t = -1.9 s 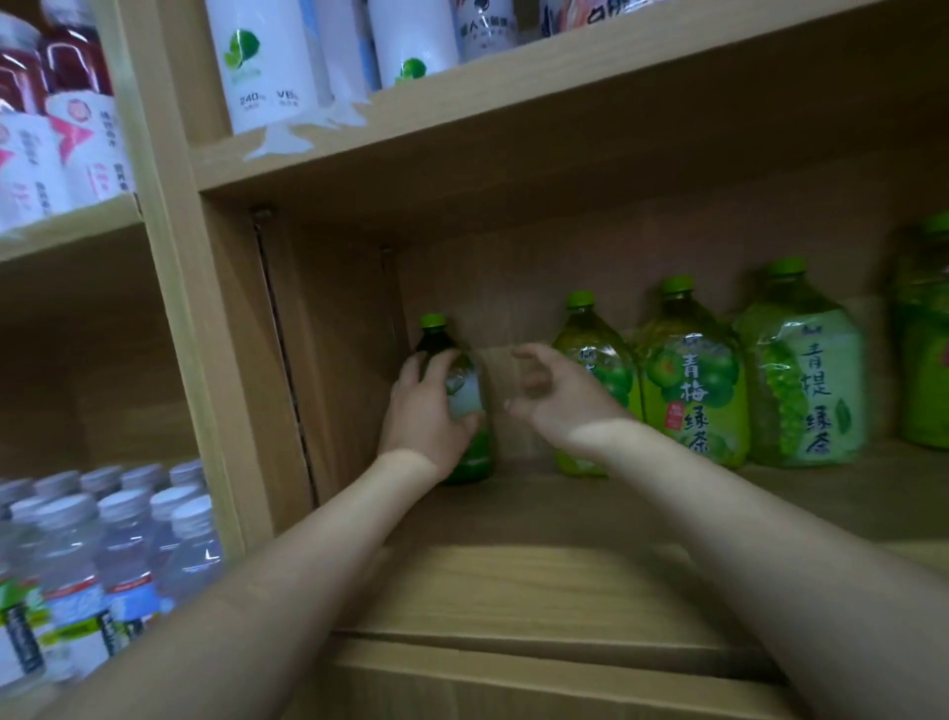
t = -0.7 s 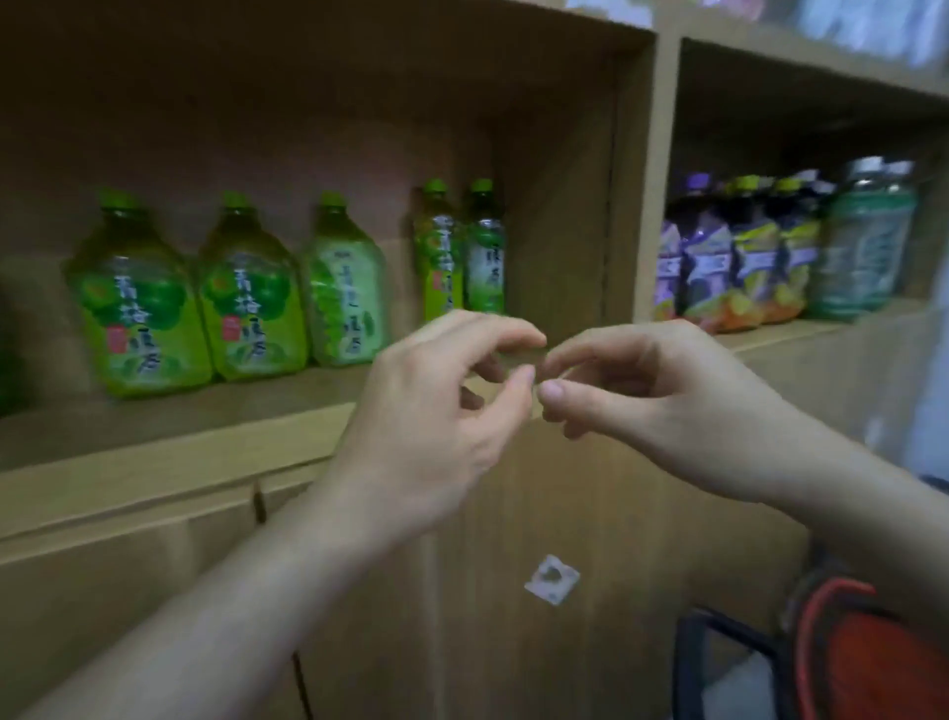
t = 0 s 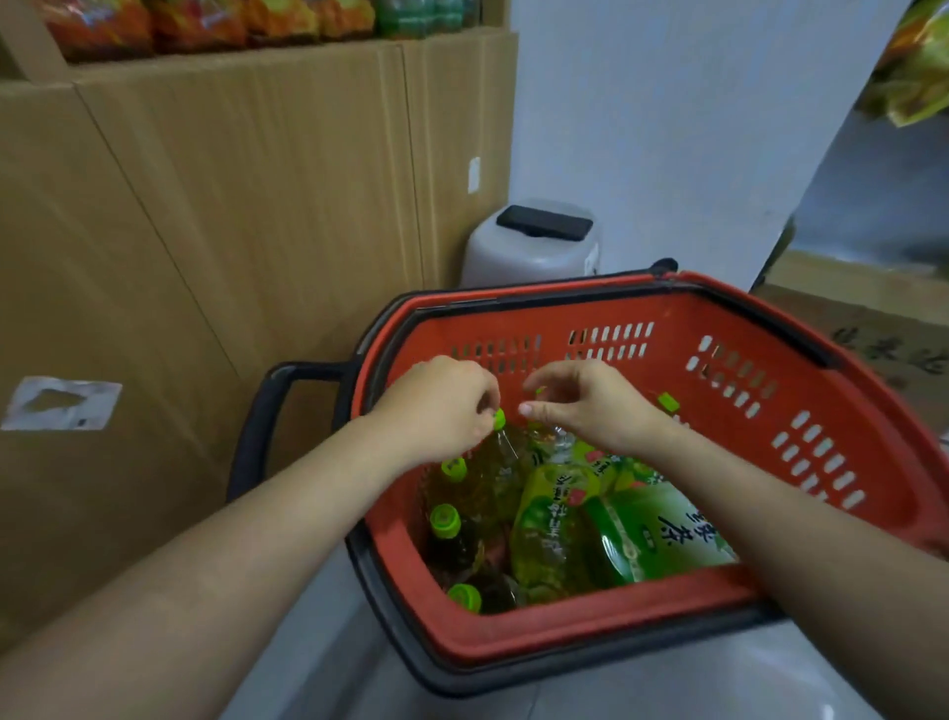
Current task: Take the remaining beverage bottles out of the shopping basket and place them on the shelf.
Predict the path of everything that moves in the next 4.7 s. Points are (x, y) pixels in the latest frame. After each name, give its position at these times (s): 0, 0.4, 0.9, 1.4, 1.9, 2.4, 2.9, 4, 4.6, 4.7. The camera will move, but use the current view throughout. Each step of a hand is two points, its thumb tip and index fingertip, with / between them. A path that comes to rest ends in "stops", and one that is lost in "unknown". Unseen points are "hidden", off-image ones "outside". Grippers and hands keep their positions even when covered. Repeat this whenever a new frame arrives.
large green plum tea bottle: (498, 472) (498, 472) (491, 467) (576, 418) (578, 361) outside outside outside outside outside
small green tea bottle: (457, 551) (457, 551) (457, 551) (480, 540) (470, 351) hidden hidden hidden hidden hidden
left hand: (493, 406)/(498, 404) (467, 465)/(466, 450) (519, 412)/(492, 401) (485, 532)/(492, 482) (468, 292)/(400, 288) unknown
right hand: (515, 412)/(520, 392) (517, 459)/(506, 414) (504, 502)/(502, 396) (545, 391)/(590, 350) (571, 309)/(591, 285) unknown

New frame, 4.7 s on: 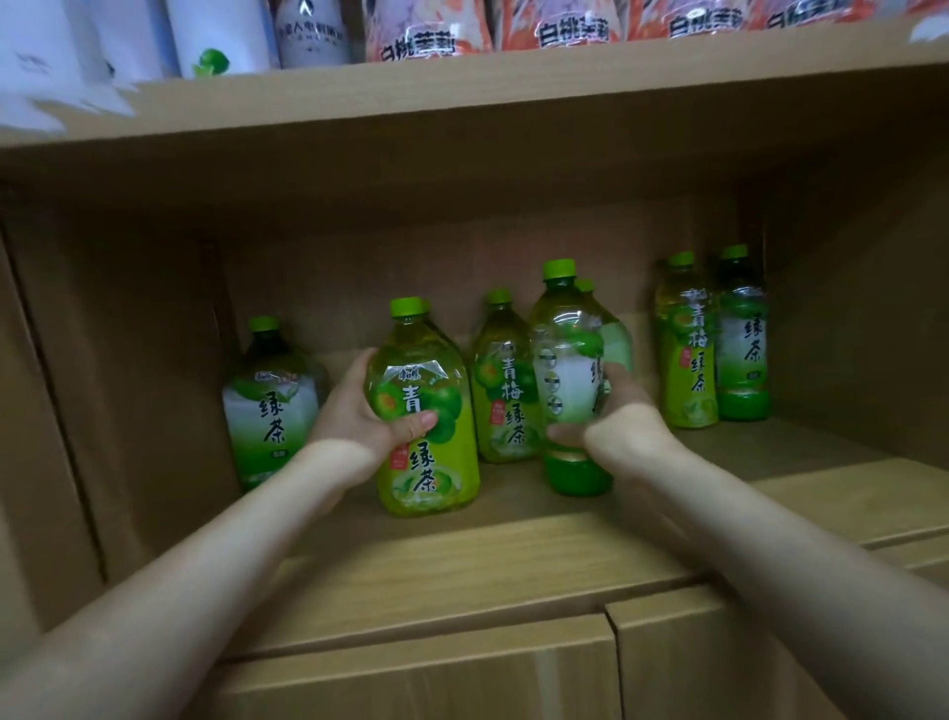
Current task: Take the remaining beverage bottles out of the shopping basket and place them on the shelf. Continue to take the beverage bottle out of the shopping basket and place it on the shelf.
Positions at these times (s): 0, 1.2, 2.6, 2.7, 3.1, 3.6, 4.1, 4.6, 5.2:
small green tea bottle: (572, 382) (719, 373) (856, 346) stops
left hand: (454, 417)/(391, 348) (757, 386)/(699, 362) outside outside unknown
right hand: (539, 438)/(576, 384) (702, 451)/(732, 358) outside unknown

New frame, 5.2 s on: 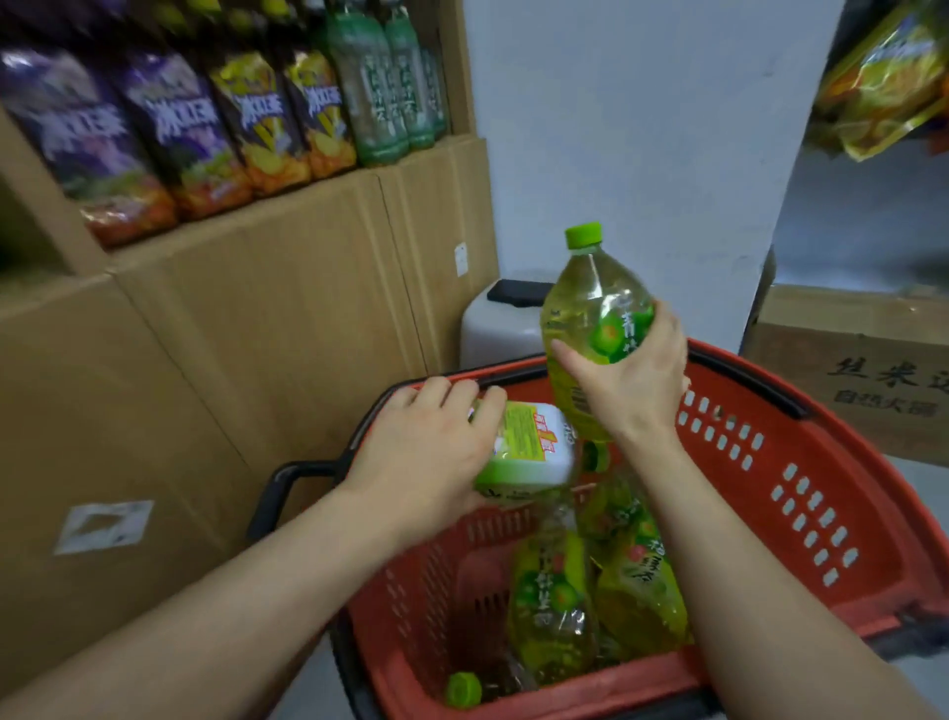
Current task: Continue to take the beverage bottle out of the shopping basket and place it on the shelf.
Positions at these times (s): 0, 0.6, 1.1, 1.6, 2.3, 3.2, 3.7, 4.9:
large green plum tea bottle: (601, 338) (161, 246) outside outside outside hidden hidden outside
large green tea bottle: (512, 450) outside outside outside hidden hidden hidden hidden
left hand: (497, 505)/(489, 397) outside outside outside unknown
right hand: (552, 338)/(642, 303) (38, 214)/(228, 180) outside outside unknown

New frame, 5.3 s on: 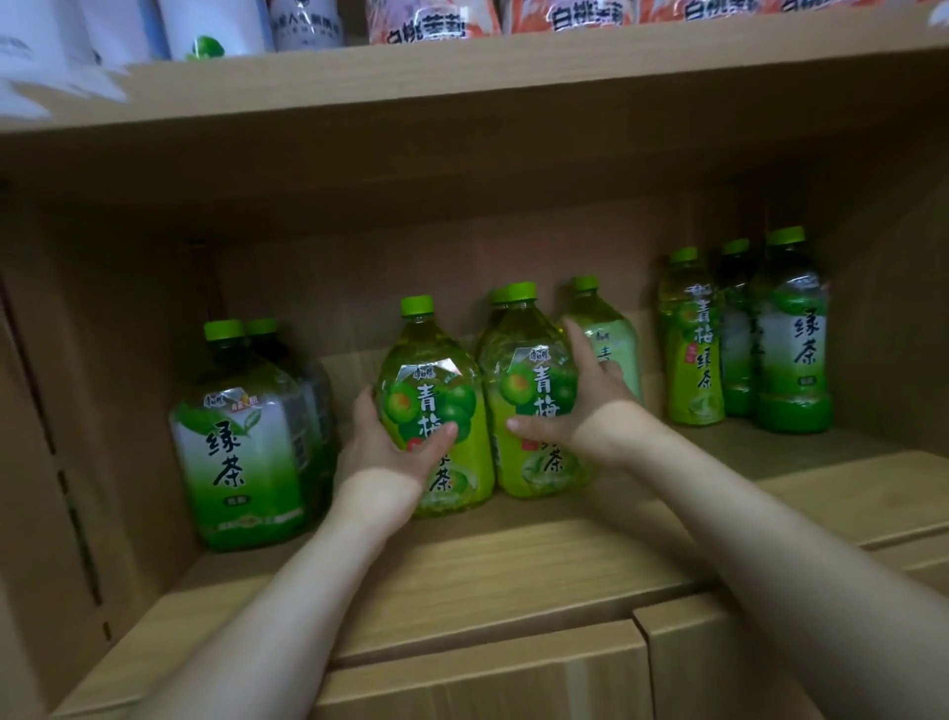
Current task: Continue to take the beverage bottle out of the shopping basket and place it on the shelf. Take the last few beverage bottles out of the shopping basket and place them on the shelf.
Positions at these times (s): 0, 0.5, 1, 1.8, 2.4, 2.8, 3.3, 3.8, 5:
large green plum tea bottle: (532, 401) (532, 401) (552, 383) stops
left hand: (460, 423)/(389, 379) (464, 438)/(378, 376) outside unknown
right hand: (504, 430)/(564, 315) (526, 436)/(585, 342) outside unknown

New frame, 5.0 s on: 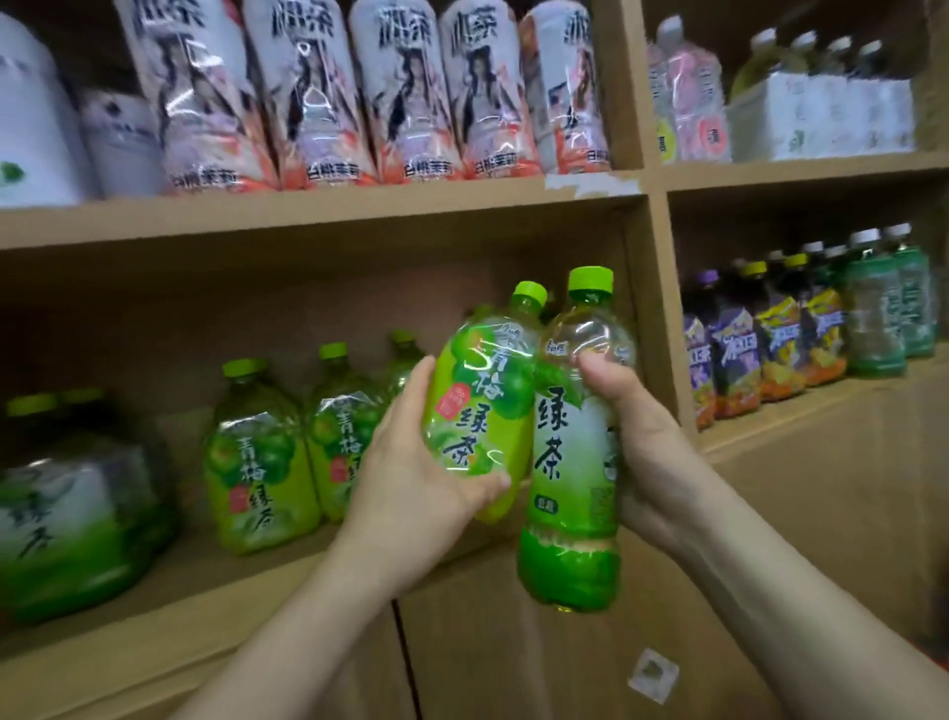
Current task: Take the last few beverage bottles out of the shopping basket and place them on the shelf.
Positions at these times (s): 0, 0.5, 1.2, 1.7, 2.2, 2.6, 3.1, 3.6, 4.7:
small green tea bottle: (577, 442) (485, 467) (564, 402) (526, 381) (509, 376) (511, 367) stops
large green plum tea bottle: (483, 404) (399, 450) (401, 453) (401, 453) (401, 453) (401, 453) (402, 450) (436, 430) (428, 406)
left hand: (519, 487)/(441, 350) (451, 509)/(364, 382) (604, 456)/(551, 424) (561, 422)/(514, 407) (539, 415)/(497, 400) (557, 371)/(528, 328) (399, 432)/(345, 375) (336, 445)/(334, 374) (439, 454)/(440, 423)
right hand: (561, 363)/(528, 356) (452, 400)/(434, 414) (574, 358)/(558, 350) (603, 439)/(593, 398) (558, 420)/(562, 381) (576, 385)/(580, 357) (398, 436)/(435, 347) (391, 463)/(436, 350) (489, 446)/(473, 400)

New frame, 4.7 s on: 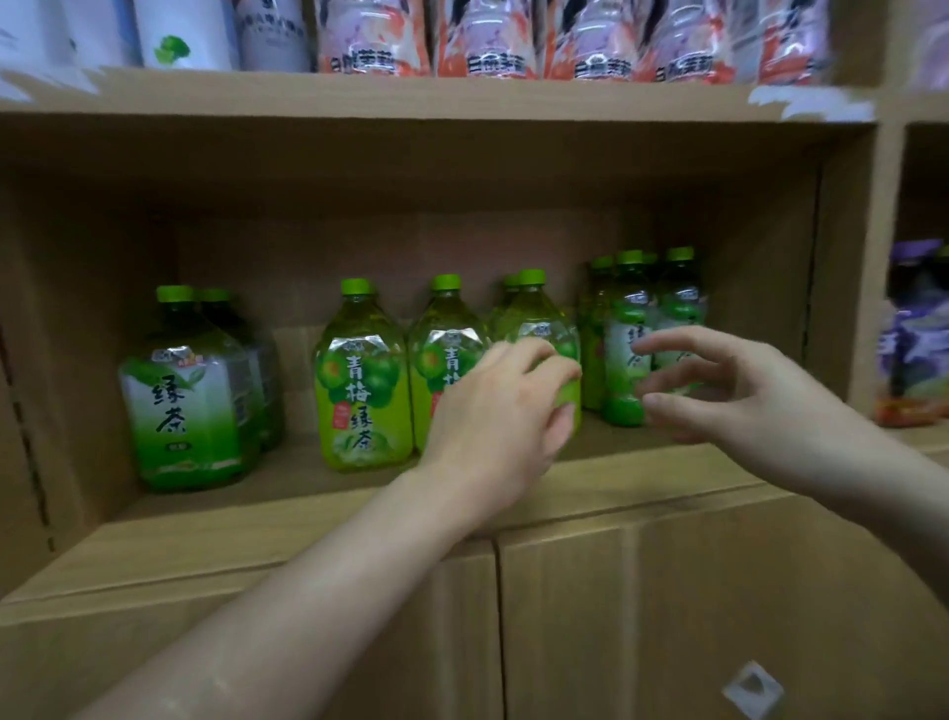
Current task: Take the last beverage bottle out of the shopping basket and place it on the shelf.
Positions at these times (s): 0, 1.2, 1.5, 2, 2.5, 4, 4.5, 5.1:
large green plum tea bottle: hidden outside outside outside outside (655, 344) hidden hidden
large green plum tea bottle: hidden outside outside outside outside (745, 375) hidden hidden
left hand: (568, 405)/(571, 372) outside outside outside outside (684, 408)/(715, 406) outside outside

